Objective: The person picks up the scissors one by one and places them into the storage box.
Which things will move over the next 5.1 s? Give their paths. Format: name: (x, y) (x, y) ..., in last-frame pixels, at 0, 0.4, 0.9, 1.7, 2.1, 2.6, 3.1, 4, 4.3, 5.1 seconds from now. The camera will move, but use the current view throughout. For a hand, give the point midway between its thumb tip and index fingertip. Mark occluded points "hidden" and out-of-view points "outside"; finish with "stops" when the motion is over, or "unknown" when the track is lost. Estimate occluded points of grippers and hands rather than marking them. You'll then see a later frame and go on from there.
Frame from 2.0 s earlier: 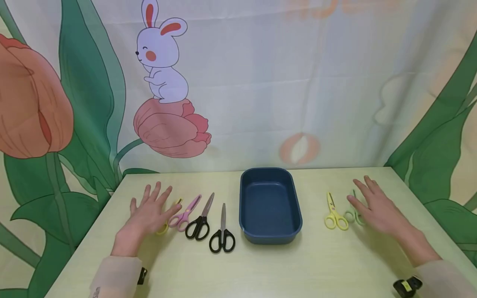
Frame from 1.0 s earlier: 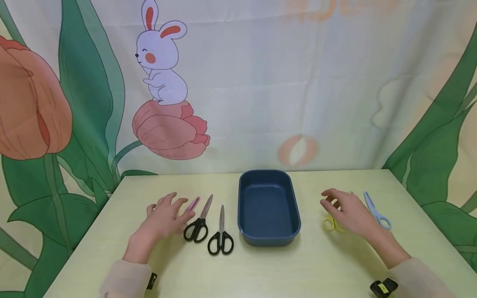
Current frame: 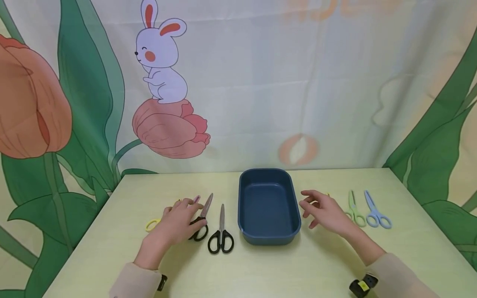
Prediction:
black-handled scissors: (221, 230) (221, 230) (221, 230) (221, 230) (221, 230) (221, 229) (220, 222) (220, 205) (224, 200) (252, 196)
left hand: (204, 207) (209, 209) (216, 215) (226, 224) (227, 231) (227, 232) (225, 224) (225, 207) (229, 203) (253, 200)

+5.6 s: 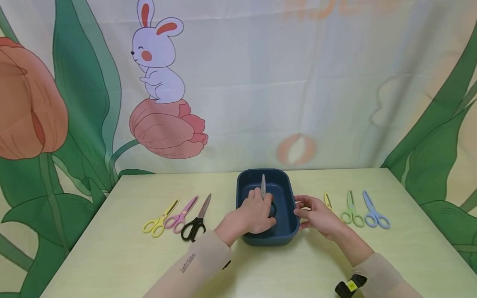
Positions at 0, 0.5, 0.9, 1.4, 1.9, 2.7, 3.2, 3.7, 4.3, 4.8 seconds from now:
black-handled scissors: (263, 199) (269, 202) (272, 205) stops
left hand: (264, 201) (269, 202) (270, 206) (271, 209) (274, 210) (266, 202) (254, 198) (230, 192) (212, 201) (209, 214)

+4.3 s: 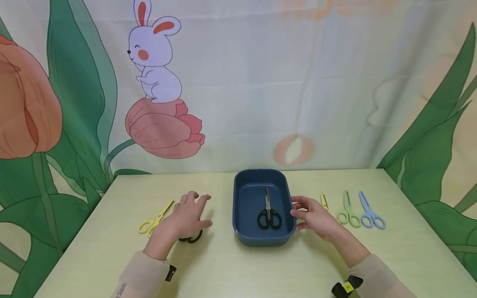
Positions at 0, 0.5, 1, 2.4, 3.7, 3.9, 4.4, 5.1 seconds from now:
larger black-handled scissors: (197, 219) (197, 219) (197, 216) (200, 212) (210, 195) (216, 192) (232, 190) (250, 194)
left hand: (209, 202) (206, 215) (204, 220) (208, 214) (217, 199) (222, 197) (236, 196) (253, 198)

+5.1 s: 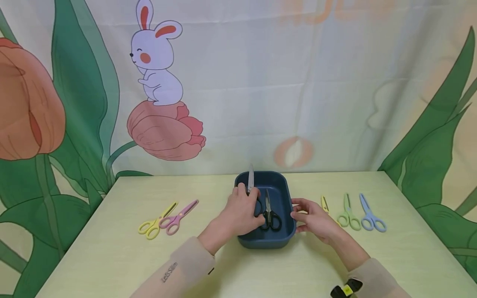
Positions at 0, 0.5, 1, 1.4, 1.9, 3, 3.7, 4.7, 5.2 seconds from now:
larger black-handled scissors: (250, 196) (256, 198) (256, 202) (253, 205) (253, 209) stops
left hand: (253, 199) (258, 203) (258, 205) (254, 209) (252, 210) (257, 204) (240, 197) (191, 206) (190, 211)

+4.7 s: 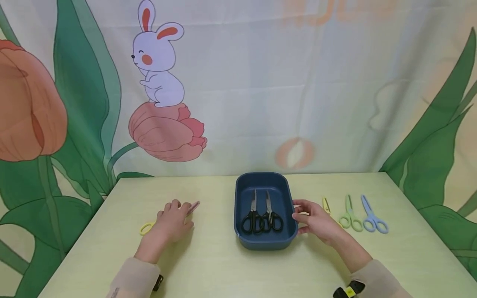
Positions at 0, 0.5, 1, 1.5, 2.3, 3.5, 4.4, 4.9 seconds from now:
pink scissors: (181, 217) (181, 217) (188, 214) (189, 214) (191, 214) (202, 199) (231, 191) (247, 193)
left hand: (192, 207) (191, 213) (199, 209) (198, 213) (196, 215) (208, 199) (233, 194) (246, 197)

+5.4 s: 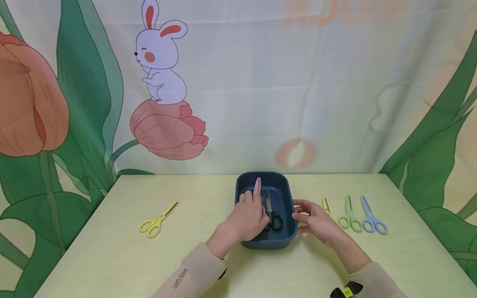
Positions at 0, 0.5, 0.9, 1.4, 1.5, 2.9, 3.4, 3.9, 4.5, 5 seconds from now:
pink scissors: (256, 198) (254, 206) (253, 209) stops
left hand: (253, 202) (252, 209) (252, 211) (255, 209) (255, 209) (243, 206) (224, 202) (205, 207) (188, 207) (170, 216)

